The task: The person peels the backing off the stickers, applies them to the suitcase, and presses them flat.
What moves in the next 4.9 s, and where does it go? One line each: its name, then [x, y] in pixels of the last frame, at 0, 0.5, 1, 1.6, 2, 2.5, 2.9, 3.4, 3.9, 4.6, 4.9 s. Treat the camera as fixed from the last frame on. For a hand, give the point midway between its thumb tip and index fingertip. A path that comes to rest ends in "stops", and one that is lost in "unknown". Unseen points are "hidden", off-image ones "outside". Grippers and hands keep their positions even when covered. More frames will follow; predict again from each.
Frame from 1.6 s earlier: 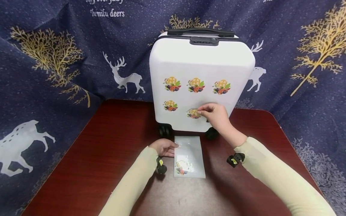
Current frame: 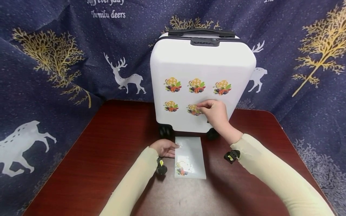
right hand: [198, 107] [196, 106] [195, 106] [194, 106] [195, 106] [197, 108] [198, 110] [196, 115] [194, 121] [194, 133] [193, 139]

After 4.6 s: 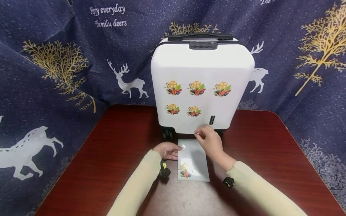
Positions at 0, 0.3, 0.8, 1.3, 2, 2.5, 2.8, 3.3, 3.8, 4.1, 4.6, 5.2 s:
left hand: [182, 150] [182, 150] [182, 148] [182, 155] [184, 159] [184, 165] [184, 165] [184, 164] [183, 164] [183, 163] [185, 157] [184, 154]
right hand: [196, 134] [195, 140] [191, 154] [187, 162] [188, 166] stops

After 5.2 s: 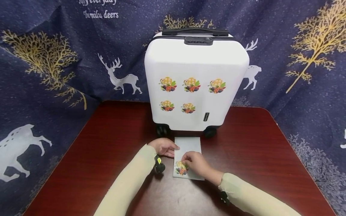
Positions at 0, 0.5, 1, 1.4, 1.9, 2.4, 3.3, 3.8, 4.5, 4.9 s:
colorful fruit sticker: [182, 168] [182, 168] [182, 168] [182, 168] [182, 169] [183, 171] [183, 173] [186, 166] [194, 146] [198, 138]
right hand: [182, 163] [183, 163] [183, 164] [184, 165] [184, 167] [184, 168] [184, 170] [188, 162] [197, 141] [200, 134]

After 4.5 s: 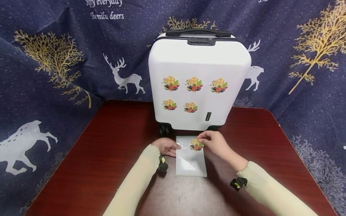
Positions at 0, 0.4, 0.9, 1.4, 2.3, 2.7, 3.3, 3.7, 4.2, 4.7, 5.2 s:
colorful fruit sticker: [196, 145] [200, 137] [204, 131] [206, 126] [213, 113] [214, 110] stops
right hand: [198, 140] [202, 133] [205, 127] [209, 122] [217, 110] [217, 107] stops

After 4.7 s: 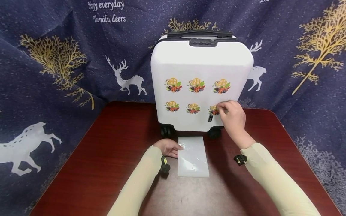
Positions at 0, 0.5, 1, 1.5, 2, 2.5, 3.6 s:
right hand: [218, 105] [218, 105] [220, 106] [223, 106] [224, 109] [223, 113] [215, 121]

